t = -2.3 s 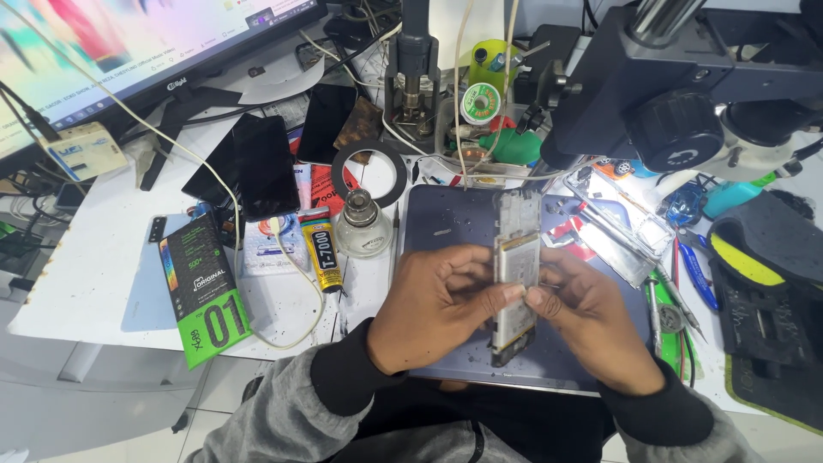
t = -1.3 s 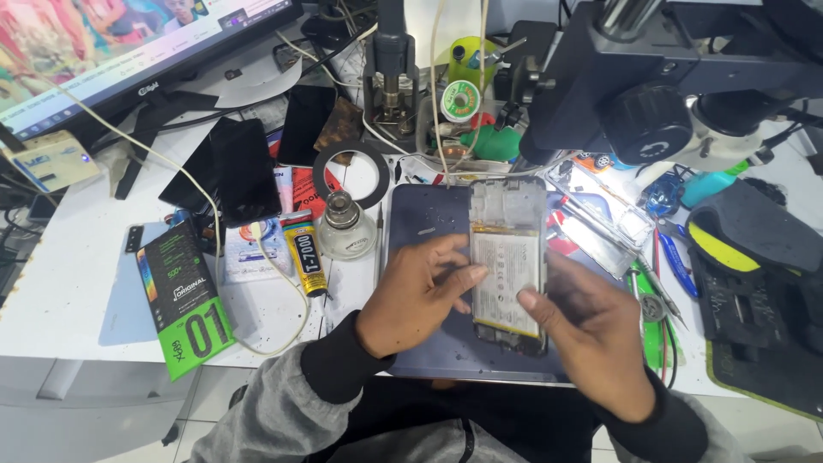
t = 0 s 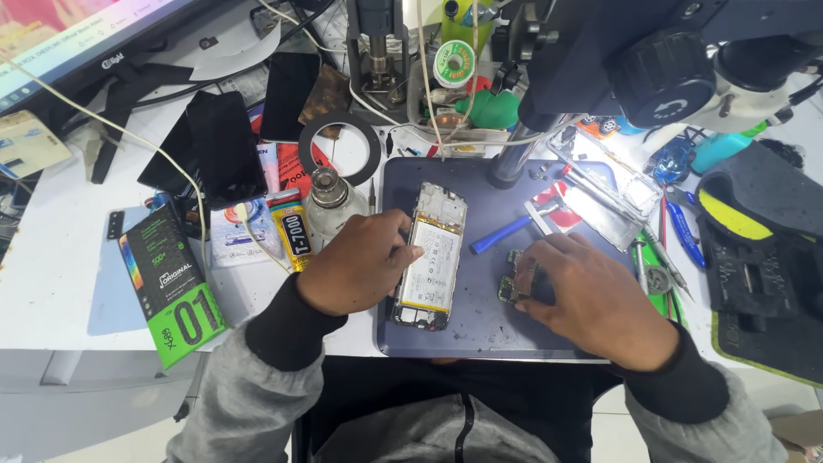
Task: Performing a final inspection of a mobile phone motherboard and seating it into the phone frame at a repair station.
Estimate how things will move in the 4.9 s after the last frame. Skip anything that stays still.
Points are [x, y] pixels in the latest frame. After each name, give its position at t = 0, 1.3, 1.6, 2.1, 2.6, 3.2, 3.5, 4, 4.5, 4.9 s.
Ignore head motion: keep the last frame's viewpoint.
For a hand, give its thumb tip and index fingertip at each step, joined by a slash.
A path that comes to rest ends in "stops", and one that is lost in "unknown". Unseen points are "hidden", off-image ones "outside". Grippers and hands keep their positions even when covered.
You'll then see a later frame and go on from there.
phone frame with battery: [432, 257] [437, 280] stops
small phone motherboard: [513, 278] [535, 277] [535, 277] [509, 292] [521, 281] [519, 273] [525, 288] [517, 293] [521, 288] [524, 288]
dark blue smartphone: [228, 148] [228, 148] [228, 148] [228, 148] [228, 148] [228, 148] [225, 135] [221, 112] [253, 94] [234, 68]
green and black screen box: [171, 286] [171, 286] [171, 286] [171, 286] [171, 286] [171, 286] [171, 286] [131, 288] [106, 316] [75, 328]
white charging cable: [267, 252] [267, 252] [267, 252] [267, 252] [267, 252] [267, 252] [267, 252] [289, 281] [294, 291] [288, 281]
left hand: [419, 249]/[409, 249] [463, 243]/[450, 243] [467, 240]/[450, 247] [488, 266]/[487, 240] [505, 318]/[515, 247] [498, 292]/[506, 246] [231, 87]/[214, 137] [270, 133]/[197, 127] [291, 111]/[232, 105] [273, 88]/[205, 71]
right hand: [524, 308]/[526, 290] [668, 211]/[684, 227] [635, 223]/[646, 226] [511, 320]/[508, 257] [533, 302]/[525, 242] [532, 278]/[529, 255] [549, 274]/[553, 252] [530, 294]/[541, 307] [528, 294]/[527, 284] [529, 295]/[528, 287]

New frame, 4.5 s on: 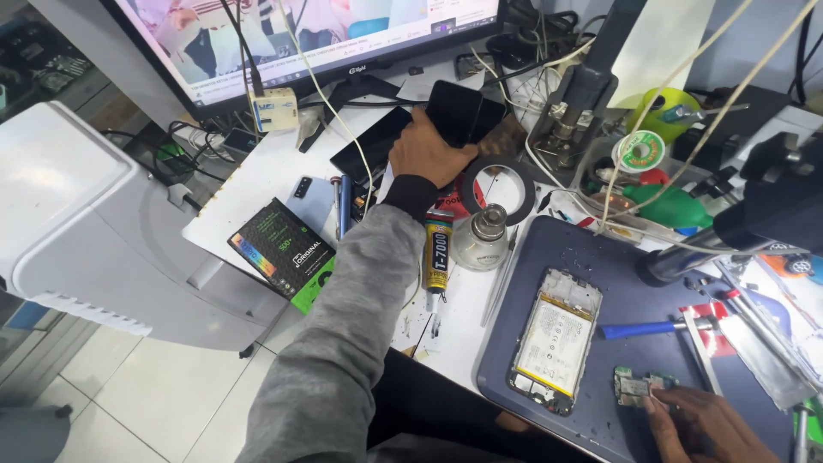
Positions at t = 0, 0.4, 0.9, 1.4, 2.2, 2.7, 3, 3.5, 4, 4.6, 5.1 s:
dark blue smartphone: [449, 122] [453, 100] [456, 83] [440, 95] [519, 87] [510, 96] [510, 97] [511, 96] [511, 96] [514, 89] [516, 81]
white charging cable: [411, 293] [415, 284] [421, 269] [428, 252] [443, 241] [442, 246] [443, 247] [443, 247] [443, 246] [439, 250] [436, 252]
left hand: [473, 144]/[427, 125] [476, 123]/[427, 96] [485, 114]/[426, 76] [452, 78]/[437, 79] [515, 55]/[508, 52] [528, 89]/[510, 58] [529, 88]/[509, 57] [530, 90]/[509, 58] [529, 92]/[509, 58] [539, 143]/[502, 36] [533, 144]/[492, 44]
right hand: [646, 398]/[647, 387] [645, 399]/[645, 390] [638, 394]/[643, 388] [660, 361]/[647, 362] [549, 108]/[547, 104] [536, 115]/[534, 111] [537, 116]/[534, 112] [536, 115]/[534, 111] [536, 118]/[534, 112] [538, 121]/[537, 114] [540, 130]/[542, 115]

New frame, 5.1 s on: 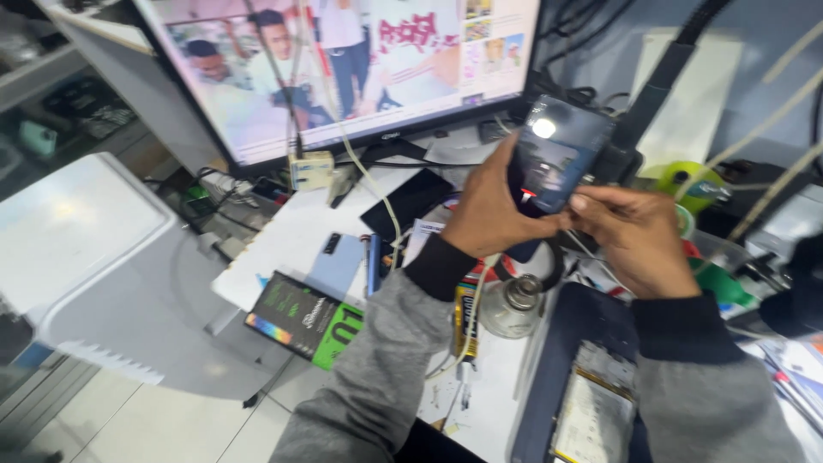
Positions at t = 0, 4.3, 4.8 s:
dark blue smartphone: [553, 161] [518, 181] [548, 162]
left hand: [573, 221]/[531, 127] [551, 226]/[538, 118] [559, 226]/[535, 159]

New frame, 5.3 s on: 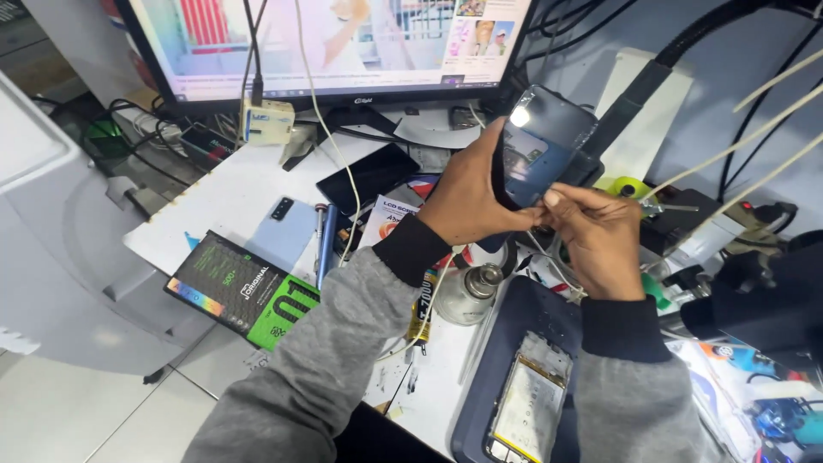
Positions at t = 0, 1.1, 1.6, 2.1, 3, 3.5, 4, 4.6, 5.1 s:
dark blue smartphone: [538, 154] [462, 178] [442, 206] stops
black phone screen panel: [368, 177] [368, 177] [368, 177] [368, 177] [368, 177] [368, 177] [368, 177] [380, 166] [370, 129]
white charging cable: [426, 315] hidden [408, 329] stops
left hand: [553, 221]/[523, 116] [485, 217]/[435, 176] [487, 126]/[457, 120] unknown
right hand: [546, 196]/[550, 183] [613, 280]/[617, 277] unknown

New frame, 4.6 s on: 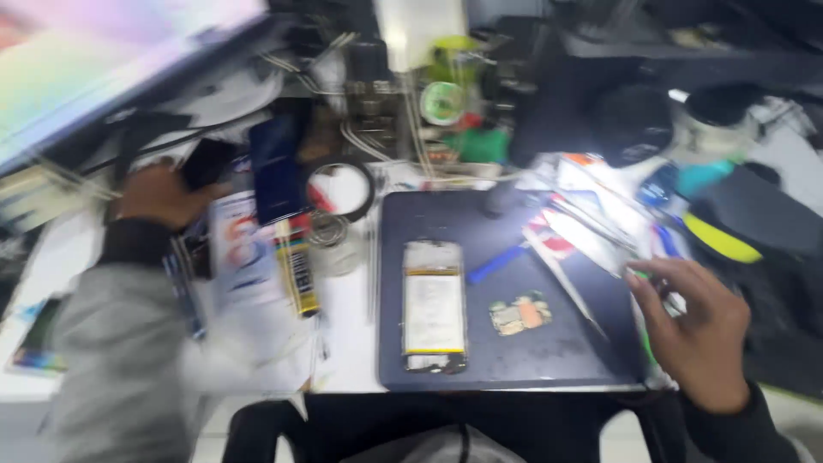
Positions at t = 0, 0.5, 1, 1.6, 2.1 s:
small phone motherboard: [519, 314] [522, 311] [506, 298] [523, 267] [514, 271]
black phone screen panel: [203, 165] [156, 136] [99, 124] [161, 168] [124, 153]
left hand: [227, 186]/[183, 185] [166, 97]/[163, 103] [20, 59]/[108, 45] [217, 210]/[163, 162] [104, 163]/[106, 145]
right hand: [630, 274]/[627, 269] [536, 326]/[543, 288] [511, 305]/[517, 295] [525, 268]/[530, 264] [522, 272]/[519, 271]

